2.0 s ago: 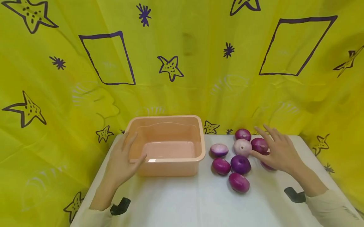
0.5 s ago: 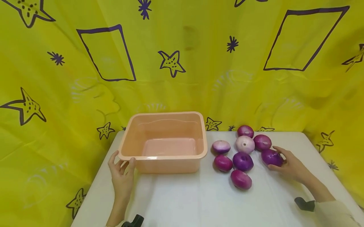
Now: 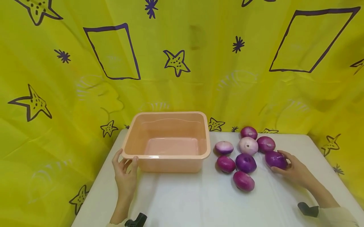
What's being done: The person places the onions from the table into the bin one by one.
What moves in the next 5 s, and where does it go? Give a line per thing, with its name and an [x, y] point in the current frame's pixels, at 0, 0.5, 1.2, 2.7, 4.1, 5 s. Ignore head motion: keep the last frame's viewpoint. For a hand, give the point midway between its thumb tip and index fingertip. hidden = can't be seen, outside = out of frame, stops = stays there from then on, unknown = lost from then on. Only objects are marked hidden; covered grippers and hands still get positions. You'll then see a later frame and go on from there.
dark purple onion: [276, 161] [277, 161] [278, 138] [190, 109] [170, 147] [170, 147]
right hand: [278, 161] [279, 162] [279, 139] [190, 110] [167, 117] [208, 103]

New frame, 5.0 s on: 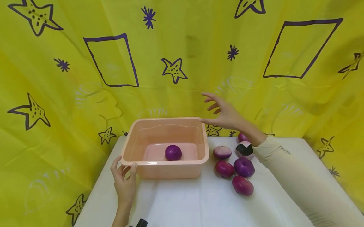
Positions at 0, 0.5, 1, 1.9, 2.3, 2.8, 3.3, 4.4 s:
magenta onion: [263, 147] [263, 147] [263, 147] [262, 148] [263, 148] [266, 148] [270, 135] [239, 108]
right hand: [205, 108] [244, 118] [261, 136] [265, 149] [265, 149] [267, 148] [270, 135] [238, 108]

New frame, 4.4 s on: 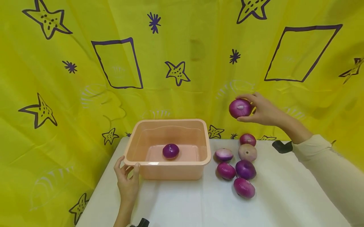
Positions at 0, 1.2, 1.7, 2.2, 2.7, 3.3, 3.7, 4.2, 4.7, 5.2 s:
magenta onion: [241, 109] [177, 118] [168, 124] [168, 141] [166, 161] stops
right hand: [240, 111] [176, 120] [167, 126] [165, 125] [166, 121] [193, 116] [222, 130] [242, 139] [253, 149] [254, 152]

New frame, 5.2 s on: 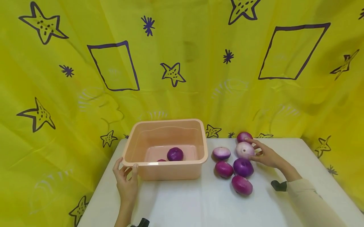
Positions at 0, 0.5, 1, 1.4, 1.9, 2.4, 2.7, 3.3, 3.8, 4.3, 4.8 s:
white and purple onion: [245, 151] [245, 150] [245, 150] [245, 149] [242, 138] [224, 120] [213, 116] [190, 115] [167, 120] [162, 125] [153, 151]
right hand: [251, 150] [249, 151] [249, 150] [250, 148] [247, 137] [229, 121] [217, 116] [194, 114] [171, 120] [164, 125] [164, 122]

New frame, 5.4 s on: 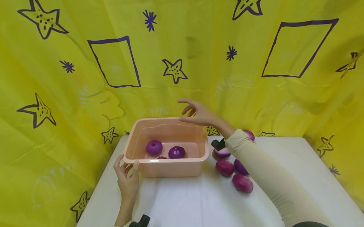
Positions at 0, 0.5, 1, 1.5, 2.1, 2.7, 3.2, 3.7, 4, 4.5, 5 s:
magenta onion: [249, 136] [249, 136] [249, 136] [249, 136] [248, 139] [248, 138] [249, 138] [246, 128] [241, 121] [227, 112] [198, 109]
right hand: [181, 111] [210, 111] [235, 120] [249, 132] [248, 138] [249, 139] [250, 138] [247, 128] [243, 121] [228, 112] [199, 110]

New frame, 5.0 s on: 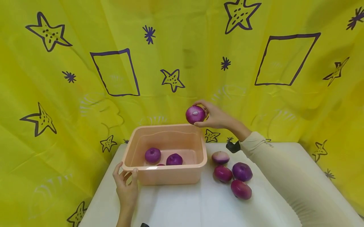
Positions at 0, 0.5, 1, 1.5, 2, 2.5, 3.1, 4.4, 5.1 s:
magenta onion: [195, 115] [171, 124] [165, 128] [166, 154] stops
oval magenta onion: [241, 190] [241, 190] [241, 190] [241, 190] [241, 190] [241, 190] [241, 190] [241, 186] [244, 176]
right hand: [196, 116] [172, 125] [165, 129] [165, 126] [176, 122] [205, 138] [238, 170] [243, 189] [247, 178]

